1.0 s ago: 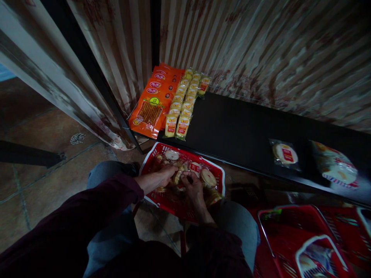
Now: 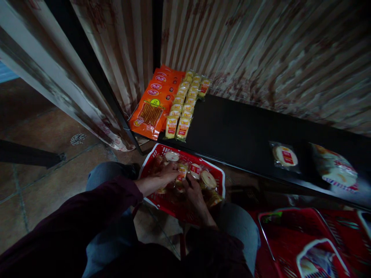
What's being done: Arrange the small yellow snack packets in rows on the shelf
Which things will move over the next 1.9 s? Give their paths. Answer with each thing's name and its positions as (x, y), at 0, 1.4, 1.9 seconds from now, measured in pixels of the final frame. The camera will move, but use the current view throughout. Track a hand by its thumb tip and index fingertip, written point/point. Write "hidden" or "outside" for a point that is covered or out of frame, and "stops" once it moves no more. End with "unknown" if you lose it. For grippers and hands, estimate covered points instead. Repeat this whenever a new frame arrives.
small yellow snack packet: (181, 174) (214, 149) (213, 132)
left hand: (180, 173)/(181, 172) (203, 157)/(210, 149) (202, 150)/(209, 137)
right hand: (183, 178)/(181, 173) (211, 156)/(208, 149) (212, 138)/(210, 133)

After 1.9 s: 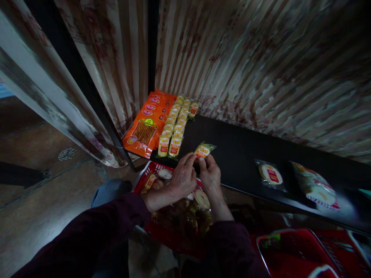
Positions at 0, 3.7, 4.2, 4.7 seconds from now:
small yellow snack packet: (202, 151) (193, 112) (193, 114) (191, 117)
left hand: (192, 169)/(198, 156) (200, 122)/(198, 115) (199, 124)/(198, 119) (201, 139)/(201, 140)

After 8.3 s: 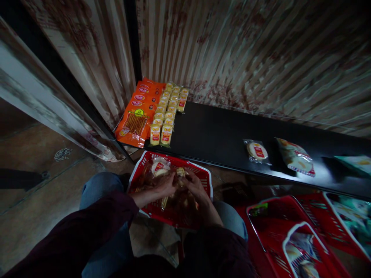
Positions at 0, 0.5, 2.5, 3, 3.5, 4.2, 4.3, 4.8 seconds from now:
left hand: (179, 185)/(179, 175) (181, 175)/(179, 165) (184, 177)/(188, 181) (181, 176)/(183, 178) (183, 179)/(187, 184) (177, 173)/(184, 179) (179, 173)/(183, 178) (179, 179)/(176, 175)
right hand: (181, 176)/(181, 168) (185, 171)/(180, 173) (188, 169)/(188, 178) (190, 172)/(186, 176) (183, 175)/(182, 174) stops

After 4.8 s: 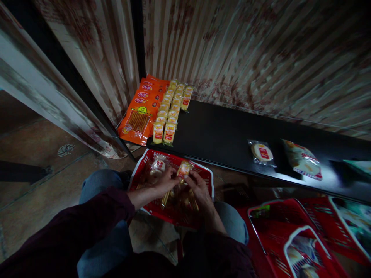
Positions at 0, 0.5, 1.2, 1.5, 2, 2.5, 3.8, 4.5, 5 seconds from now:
small yellow snack packet: (183, 171) (186, 172) (188, 169) (190, 166) (193, 157) (195, 147) (192, 129) (191, 118) (188, 110)
left hand: (182, 178)/(179, 174) (179, 182)/(182, 176) (179, 180)/(183, 171) (182, 176)/(184, 168) (183, 169)/(188, 161) (182, 161)/(188, 149) (191, 142)/(191, 133) (193, 128)/(193, 123) (191, 121)/(195, 120)
right hand: (185, 175)/(185, 173) (186, 176)/(184, 173) (187, 176)/(186, 166) (189, 174)/(190, 167) (191, 168)/(193, 159) (192, 157)/(195, 148) (192, 138)/(192, 132) (191, 127)/(192, 121) (190, 119)/(192, 111)

